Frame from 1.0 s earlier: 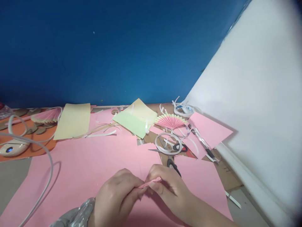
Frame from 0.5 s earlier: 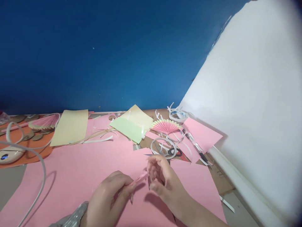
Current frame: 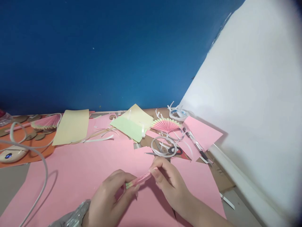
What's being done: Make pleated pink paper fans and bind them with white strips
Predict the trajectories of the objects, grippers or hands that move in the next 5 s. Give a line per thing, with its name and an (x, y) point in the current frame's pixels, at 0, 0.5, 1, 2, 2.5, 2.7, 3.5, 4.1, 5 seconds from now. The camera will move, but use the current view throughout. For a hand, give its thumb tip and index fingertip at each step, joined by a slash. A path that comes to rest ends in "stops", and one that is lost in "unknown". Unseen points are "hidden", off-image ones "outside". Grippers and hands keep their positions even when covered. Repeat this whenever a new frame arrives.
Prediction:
pleated pink paper fan with green edge: (138, 180) (142, 180) (131, 170) (127, 173) (117, 185) (121, 188) (124, 182) (123, 183) (122, 184)
pleated pink paper fan with green edge: (166, 125) (166, 125) (166, 125) (164, 124) (138, 166) (142, 171) (135, 177) stops
left hand: (137, 184)/(137, 192) (136, 180)/(137, 177) (128, 168)/(132, 163) (122, 167)/(123, 174) (121, 186)/(119, 163) (136, 208)/(128, 161) (137, 195)/(129, 155) unknown
right hand: (153, 168)/(153, 177) (148, 177)/(145, 180) (146, 177)/(144, 182) (166, 135)/(167, 137) (140, 188)/(144, 181) (139, 194)/(135, 158) (134, 188)/(130, 164) (130, 190)/(129, 163) (130, 191)/(130, 164)

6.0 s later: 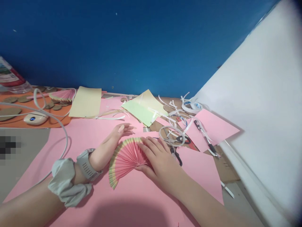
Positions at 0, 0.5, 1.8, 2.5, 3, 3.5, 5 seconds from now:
pleated pink paper fan with green edge: (124, 160) (125, 162) (130, 161) (122, 136) (119, 138) stops
pleated pink paper fan with green edge: (142, 153) hidden (146, 149) (159, 144) stops
thin white tape roll: (172, 136) (172, 136) (172, 136) (170, 135) (171, 136) (199, 126) (159, 174)
left hand: (123, 127)/(132, 125) (127, 131)/(128, 120) (139, 170)/(134, 156) (112, 155)/(119, 157) (161, 203)/(155, 205) (148, 171)/(150, 177) (160, 199)/(163, 198)

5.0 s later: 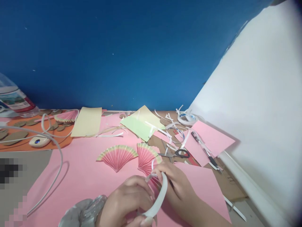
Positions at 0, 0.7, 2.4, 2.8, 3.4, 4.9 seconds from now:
thin white tape roll: (157, 194) (143, 180) (140, 177) (140, 177) (136, 173) (125, 165)
left hand: (155, 224)/(161, 223) (149, 202)/(156, 199) (146, 195)/(157, 189) (146, 195)/(159, 183) (142, 188)/(154, 168) (137, 175)/(137, 172)
right hand: (160, 173)/(157, 181) (156, 196)/(146, 170) (157, 189)/(152, 180) (157, 190)/(156, 185) (158, 188)/(155, 195) (151, 183)/(150, 188)

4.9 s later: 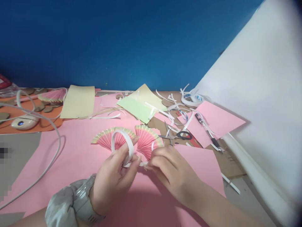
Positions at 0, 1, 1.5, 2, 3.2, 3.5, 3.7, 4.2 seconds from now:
thin white tape roll: (122, 148) (123, 148) (124, 149) (122, 147) (154, 172) (155, 170) (152, 175) (145, 160)
left hand: (136, 157)/(136, 154) (138, 160)/(136, 136) (138, 162)/(140, 144) (135, 154)/(131, 134) (105, 168)/(161, 179) (151, 178)/(160, 198) (149, 178)/(158, 197) (146, 178)/(156, 180)
right hand: (152, 165)/(150, 169) (148, 162)/(155, 164) (146, 169)/(149, 175) (154, 157)/(160, 167) (175, 149)/(169, 168) (171, 145)/(167, 164) (161, 152)/(160, 171) (147, 183)/(148, 177)

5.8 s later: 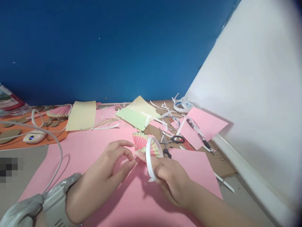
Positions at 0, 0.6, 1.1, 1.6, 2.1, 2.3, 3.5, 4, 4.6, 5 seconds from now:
pleated pink paper fan with green edge: (140, 154) (141, 195) (137, 171) (125, 168) (124, 182) (128, 193) (142, 155) (134, 154) (140, 161) (138, 161)
thin white tape roll: (154, 158) (158, 153) (161, 146) (144, 168) (154, 154) (147, 156) (159, 146) (152, 151) (150, 153) (149, 151)
left hand: (133, 160)/(134, 163) (142, 168)/(147, 178) (137, 157)/(142, 149) (126, 149)/(133, 147) (131, 152)/(130, 169) (140, 164)/(137, 192) (137, 156)/(137, 163) (135, 154)/(136, 150) (137, 157)/(144, 162) (137, 155)/(141, 163)
right hand: (156, 179)/(151, 182) (158, 172)/(154, 176) (158, 160)/(154, 161) (144, 188)/(138, 183) (161, 167)/(151, 166) (154, 164)/(149, 167) (159, 148)/(162, 149) (151, 167)/(145, 162) (149, 163)/(145, 164) (149, 162)/(146, 167)

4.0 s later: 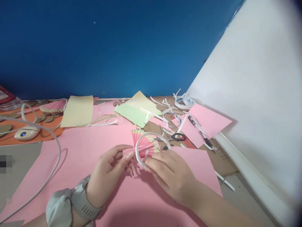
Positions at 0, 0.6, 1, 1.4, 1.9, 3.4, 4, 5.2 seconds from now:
pleated pink paper fan with green edge: (133, 153) (139, 160) (137, 160) (136, 159) (137, 159) (136, 157) (135, 147) (134, 138)
thin white tape roll: (152, 150) (150, 152) (149, 150) (151, 149) (152, 151) (154, 160) hidden hidden
left hand: (134, 153)/(135, 149) (136, 156)/(143, 161) (136, 154)/(140, 162) (134, 151)/(140, 156) (139, 160)/(143, 158) (132, 151)/(138, 152) (128, 143)/(131, 147) (117, 138)/(122, 141)
right hand: (151, 167)/(144, 162) (149, 162)/(144, 163) (149, 162)/(145, 167) (149, 163)/(146, 162) (148, 165)/(139, 157) (147, 158)/(144, 168) (157, 158)/(151, 162) (163, 149)/(156, 152)

